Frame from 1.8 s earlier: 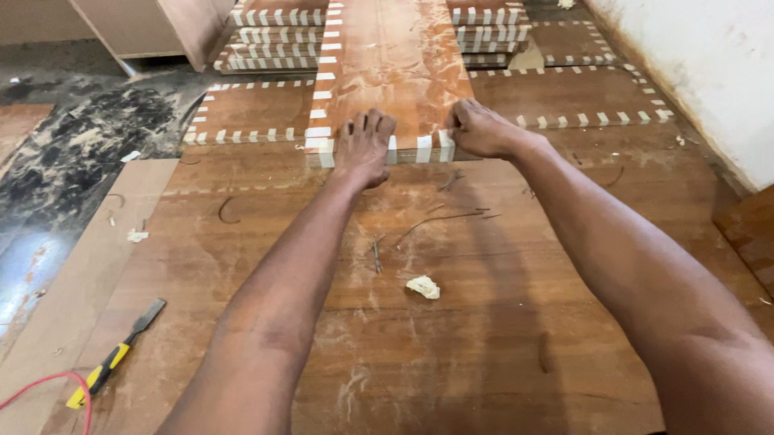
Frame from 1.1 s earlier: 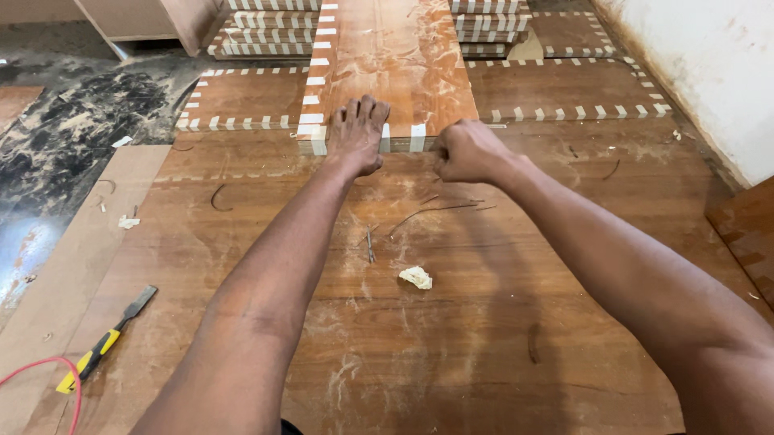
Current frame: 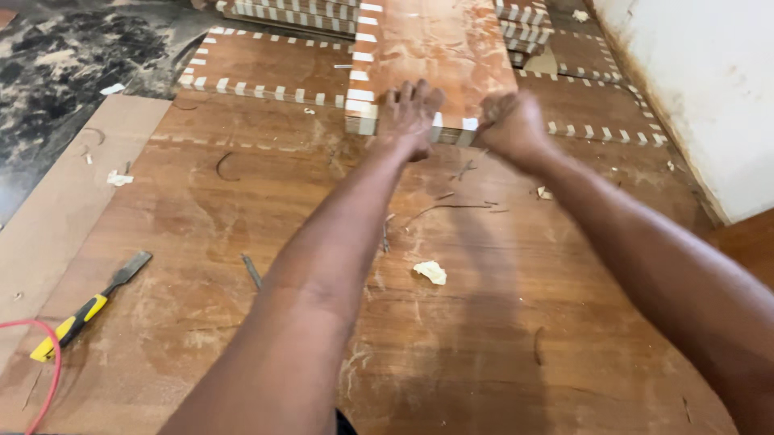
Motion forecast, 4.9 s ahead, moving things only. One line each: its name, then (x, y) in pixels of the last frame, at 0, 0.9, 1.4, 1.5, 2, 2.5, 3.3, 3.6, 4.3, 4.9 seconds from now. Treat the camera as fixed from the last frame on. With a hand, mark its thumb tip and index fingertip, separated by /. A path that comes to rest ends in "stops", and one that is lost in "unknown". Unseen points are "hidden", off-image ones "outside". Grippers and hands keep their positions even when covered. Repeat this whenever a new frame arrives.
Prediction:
bunch of masking tape strips: (467, 130) (467, 130) (466, 134) (465, 135) (469, 145) (461, 153) (429, 216) (427, 210) (445, 159) (436, 156)
left hand: (425, 154)/(428, 101) (410, 129)/(437, 88) (407, 130)/(439, 82) (407, 131)/(435, 90) (414, 135)/(439, 83) (412, 139)/(438, 87) (439, 144)/(440, 108) (436, 127)/(433, 109) (425, 110)/(431, 109) (431, 127)/(420, 125)
right hand: (473, 134)/(480, 126) (477, 120)/(481, 117) (481, 132)/(480, 128) (481, 133)/(480, 129) (448, 209)/(458, 206) (466, 161)/(474, 170) (430, 204)/(437, 206) (427, 192)/(433, 196) (449, 142)/(451, 149) (444, 116)/(444, 136)

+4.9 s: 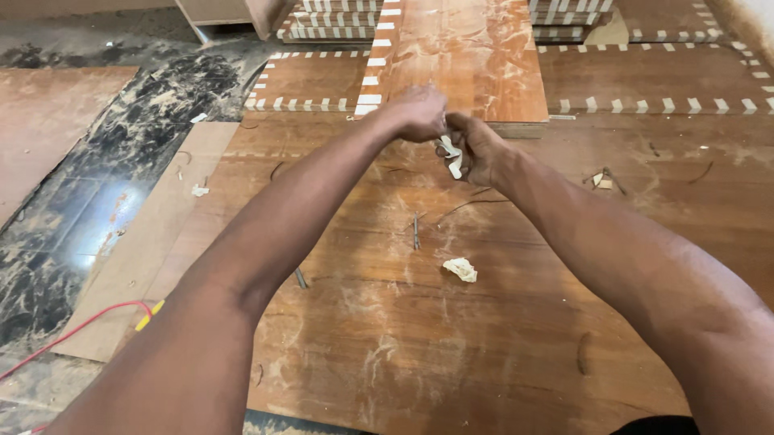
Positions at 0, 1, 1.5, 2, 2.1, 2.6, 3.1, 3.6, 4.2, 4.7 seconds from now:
bunch of masking tape strips: (451, 153) (450, 202) (428, 183) (440, 166) (434, 158) (405, 134) (417, 167) (405, 227) (406, 168) (399, 159)
left hand: (436, 125)/(427, 123) (409, 118)/(410, 107) (408, 118)/(408, 113) (406, 118)/(407, 113) (408, 117)/(404, 124) (385, 87)/(376, 102) (372, 128)/(383, 105) (372, 115)/(383, 106) (378, 94)/(378, 109) (385, 118)/(373, 117)
right hand: (449, 112)/(448, 134) (445, 190)/(451, 193) (423, 183)/(430, 178) (446, 144)/(426, 154) (451, 135)/(421, 152) (409, 119)/(400, 127) (419, 154)/(411, 159) (411, 217)/(400, 221) (415, 136)/(405, 142) (395, 125)/(387, 133)

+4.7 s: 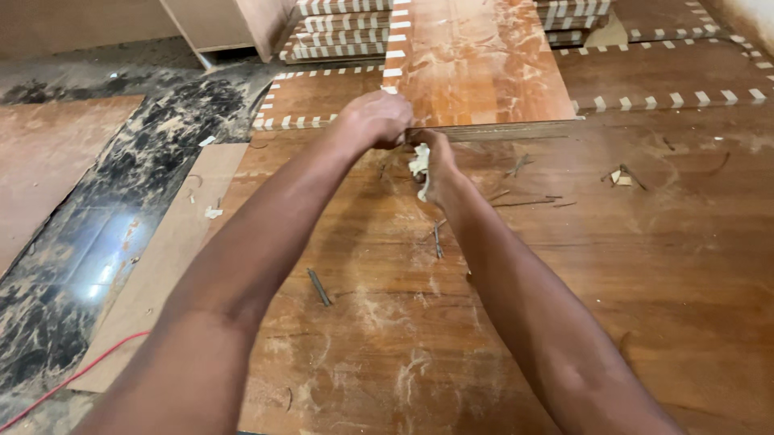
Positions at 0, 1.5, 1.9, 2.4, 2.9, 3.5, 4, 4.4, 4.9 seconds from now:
long wooden panel with taped edges: (469, 42) (469, 42) (454, 1) outside outside outside outside outside outside
bunch of masking tape strips: (421, 166) (435, 218) (458, 196) (501, 156) (584, 141) (641, 133) (580, 204) (564, 154) (576, 142)
left hand: (405, 125)/(393, 125) (393, 104)/(378, 115) (389, 103)/(417, 133) (455, 110)/(483, 138) (554, 112)/(545, 142) (468, 111)/(469, 128) (450, 125)/(448, 139) (463, 87)/(455, 98) (436, 26)/(436, 45)
right hand: (418, 131)/(410, 140) (431, 221)/(430, 228) (415, 252)/(446, 254) (491, 118)/(491, 141) (589, 100)/(583, 118) (672, 83)/(636, 114) (573, 174)/(566, 178) (580, 108)/(552, 142) (611, 118)/(598, 116)

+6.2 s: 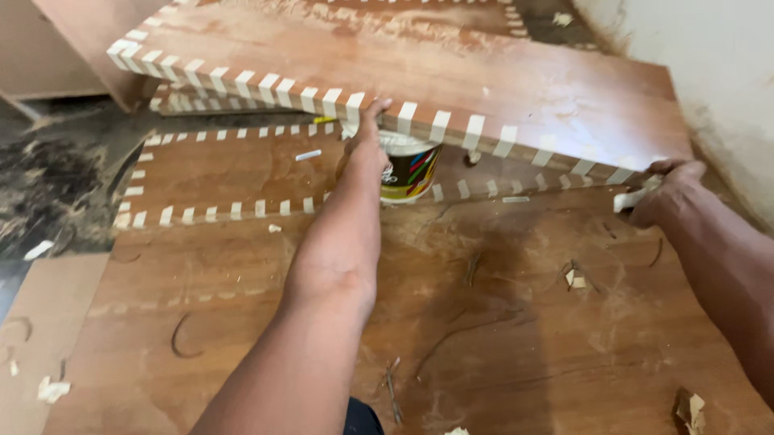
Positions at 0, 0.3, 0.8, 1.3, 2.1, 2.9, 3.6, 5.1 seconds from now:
long wooden panel with taped edges: (405, 70) (408, 74) (417, 82) (407, 84) (393, 88) (434, 84) (439, 90) (419, 90)
bunch of masking tape strips: (636, 196) (606, 157) (610, 150) (607, 148) (589, 139) (638, 150) (639, 149) (523, 144)
left hand: (386, 102)/(371, 129) (390, 101)/(364, 149) (340, 98)/(336, 100) (329, 113)/(324, 114) (310, 125)/(309, 130) (357, 119)/(359, 122) (371, 131)/(366, 150) (238, 78)/(212, 56)
right hand: (680, 153)/(661, 161) (644, 130)/(618, 139) (641, 126)/(610, 139) (637, 121)/(602, 141) (617, 109)/(592, 128) (667, 121)/(642, 131) (667, 124)/(651, 141) (505, 108)/(509, 94)

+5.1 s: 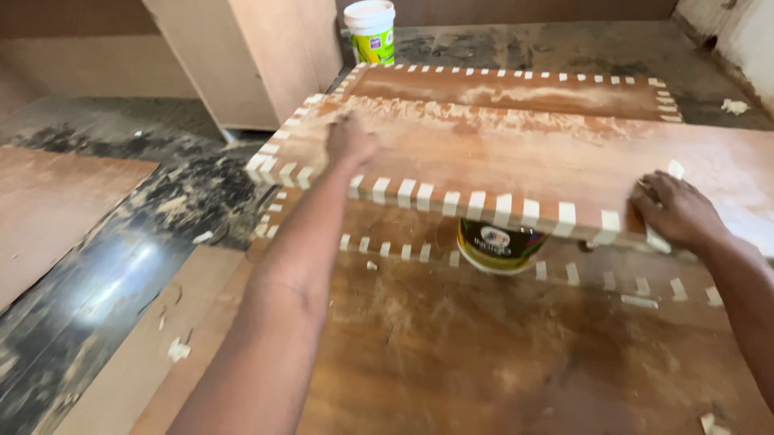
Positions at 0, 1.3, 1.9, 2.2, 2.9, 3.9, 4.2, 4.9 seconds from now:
bunch of masking tape strips: (658, 239) (642, 217) (595, 215) (570, 200) (595, 206) (584, 189) (518, 146) (505, 163)
small brown laminate piece: hidden (466, 155) (530, 155) (554, 152) (609, 147) (637, 142) (647, 154) (577, 188)
left hand: (371, 137)/(356, 118) (474, 156)/(461, 162) (530, 153)/(533, 152) (556, 153)/(556, 153) (598, 152)/(602, 186) (593, 186)/(589, 190) (517, 118)/(507, 156) (454, 167)/(442, 161)
right hand: (640, 196)/(647, 181) (631, 172)/(627, 172) (602, 179)/(619, 137) (573, 162)/(553, 166) (614, 166)/(581, 166) (652, 167)/(625, 167) (633, 166)/(637, 186) (571, 191)/(578, 185)

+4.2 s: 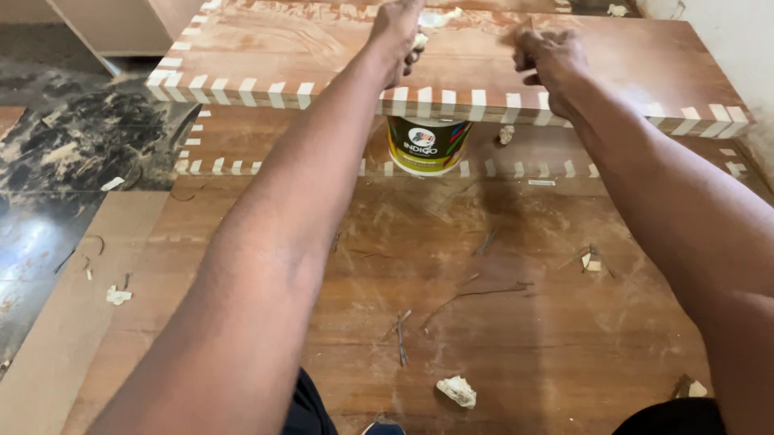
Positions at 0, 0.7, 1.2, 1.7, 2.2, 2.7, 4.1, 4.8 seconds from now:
bunch of masking tape strips: (426, 30) (417, 51) (410, 65) hidden hidden hidden hidden hidden
small brown laminate piece: (527, 30) (479, 76) (469, 78) (471, 72) (482, 64) (466, 77) (490, 49) (489, 71)
left hand: (422, 1)/(418, 42) (372, 59)/(361, 55) (419, 69)/(409, 79) (418, 115)/(392, 108) (421, 123)/(399, 105) (429, 116)/(404, 111) (444, 76)/(445, 85) (480, 177)/(465, 177)
right hand: (518, 43)/(521, 61) (474, 78)/(480, 74) (465, 83)/(477, 70) (466, 78)/(471, 69) (484, 73)/(486, 77) (467, 83)/(468, 89) (498, 45)/(499, 48) (489, 76)/(492, 84)

